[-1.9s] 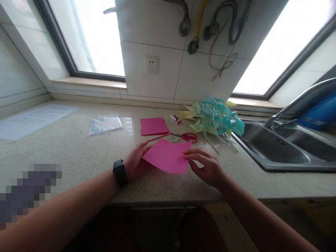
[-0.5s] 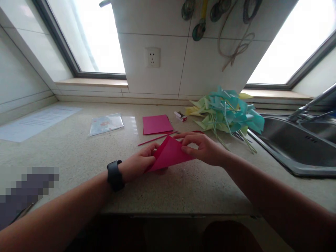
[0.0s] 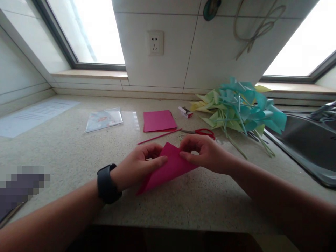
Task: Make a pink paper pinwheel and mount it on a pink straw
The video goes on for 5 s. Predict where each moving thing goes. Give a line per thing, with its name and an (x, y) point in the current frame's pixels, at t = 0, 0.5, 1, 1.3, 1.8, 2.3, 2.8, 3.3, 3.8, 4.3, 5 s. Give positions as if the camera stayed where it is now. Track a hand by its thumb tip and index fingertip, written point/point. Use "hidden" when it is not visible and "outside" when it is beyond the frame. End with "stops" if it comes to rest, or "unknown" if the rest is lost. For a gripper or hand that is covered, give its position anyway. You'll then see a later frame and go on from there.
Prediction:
pink square paper sheet: (168, 167) (174, 176) (175, 175) (175, 175) (175, 175) (175, 175) (175, 176) (175, 176) (175, 177) (175, 177) (174, 189)
left hand: (170, 158)/(171, 156) (174, 165)/(177, 164) (170, 163)/(171, 156) (170, 164)/(172, 156) (170, 164)/(172, 156) (169, 164)/(171, 157) (170, 165)/(171, 157) (170, 164)/(172, 156) (170, 165)/(173, 156) (170, 165)/(173, 157) (171, 166)/(172, 168)
right hand: (179, 156)/(182, 153) (182, 161)/(178, 156) (183, 162)/(178, 156) (183, 162)/(178, 157) (183, 163)/(177, 157) (184, 162)/(177, 157) (183, 162)/(176, 157) (183, 161)/(176, 157) (183, 161)/(176, 157) (183, 161)/(176, 158) (181, 170)/(173, 167)

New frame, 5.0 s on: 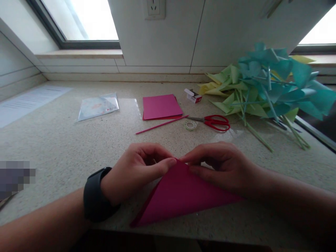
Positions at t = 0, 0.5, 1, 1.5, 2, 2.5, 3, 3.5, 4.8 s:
pink square paper sheet: (180, 193) (176, 184) (172, 190) (174, 188) (173, 190) (175, 192) (185, 181) (196, 201) (202, 209)
left hand: (176, 163)/(177, 166) (174, 158)/(170, 164) (171, 159)/(169, 166) (168, 162)/(169, 166) (167, 164)/(167, 167) (167, 164)/(167, 168) (168, 152)/(167, 156) (171, 164)/(168, 171) (173, 171)/(168, 172)
right hand: (189, 168)/(179, 164) (200, 146)/(190, 142) (166, 251)/(161, 192) outside/(161, 195) outside/(152, 207) outside/(146, 214) (240, 192)/(261, 162) (256, 190)/(242, 183) (290, 188)/(281, 185)

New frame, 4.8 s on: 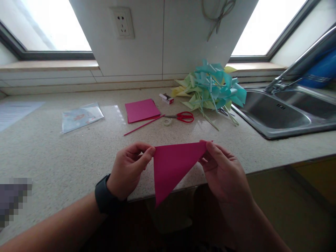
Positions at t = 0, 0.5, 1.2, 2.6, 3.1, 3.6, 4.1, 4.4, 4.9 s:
pink square paper sheet: (172, 165) (173, 164) (168, 156) (178, 156) (176, 154) (174, 155) (175, 156) stops
left hand: (154, 149)/(152, 152) (156, 150)/(153, 154) (148, 142)/(148, 148) (156, 150)/(156, 149) (156, 148)/(155, 149) (157, 159)/(162, 158) (159, 169)/(165, 168) stops
right hand: (207, 141)/(206, 142) (208, 140)/(208, 141) (177, 156)/(173, 158) (185, 157)/(185, 158) (183, 154)/(184, 157) (176, 151)/(183, 156) (177, 150)/(181, 153) (178, 154)/(176, 153) (186, 162)/(176, 156)

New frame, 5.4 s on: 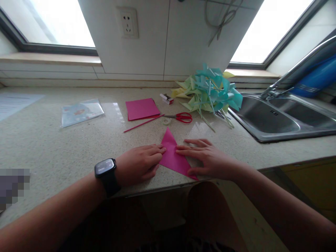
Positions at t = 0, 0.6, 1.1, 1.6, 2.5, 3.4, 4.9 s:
left hand: (157, 166)/(166, 162) (159, 166)/(162, 164) (158, 166)/(162, 164) (156, 165)/(158, 165) (157, 165)/(159, 164) (152, 167)/(161, 159) (173, 182)/(164, 157)
right hand: (187, 173)/(175, 152) (193, 181)/(176, 152) (201, 180)/(182, 141) (179, 154)/(176, 154) (185, 168)/(173, 146) (193, 178)/(174, 147) (176, 175)/(170, 152)

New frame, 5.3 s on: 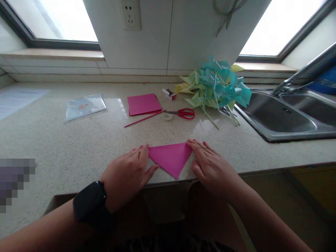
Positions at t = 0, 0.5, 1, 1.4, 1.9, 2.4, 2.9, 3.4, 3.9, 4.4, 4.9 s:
pink square paper sheet: (171, 156) (170, 158) (167, 156) (171, 156) (172, 172) (169, 158) (167, 158) (169, 154) stops
left hand: (156, 166)/(150, 151) (153, 171)/(152, 152) (154, 172)/(150, 153) (155, 173)/(148, 152) (147, 185)/(151, 167) (151, 163)/(150, 163) (162, 186)/(166, 172) (156, 192)/(163, 173) (147, 189)/(153, 171) (149, 188)/(149, 174) (168, 187)/(172, 168)
right hand: (194, 162)/(188, 144) (177, 163)/(173, 142) (161, 169)/(161, 147) (196, 159)/(188, 142) (190, 184)/(189, 161) (193, 161)/(191, 159) (191, 158)/(188, 157) (164, 192)/(161, 170) (180, 190)/(177, 167) (200, 182)/(198, 164) (201, 183)/(198, 165)

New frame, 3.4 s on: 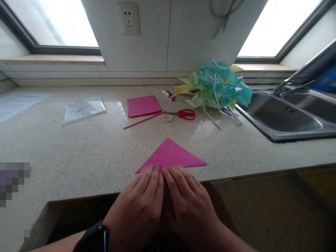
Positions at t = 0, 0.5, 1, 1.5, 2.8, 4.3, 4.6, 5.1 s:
pink square paper sheet: (170, 155) (169, 157) (169, 158) (169, 156) (180, 174) (188, 178) (188, 179) (192, 163)
left hand: (156, 197)/(164, 176) (147, 193)/(153, 174) (149, 193)/(148, 178) (169, 191)/(173, 170) (170, 224)/(166, 230) (161, 186)/(163, 171) (163, 191)/(161, 184) (161, 182)/(155, 180)
right hand: (164, 197)/(161, 172) (182, 194)/(179, 169) (203, 186)/(201, 165) (204, 186)/(200, 166) (190, 190)/(180, 184) (202, 185)/(196, 183) (201, 188)/(196, 182) (197, 177)/(202, 180)

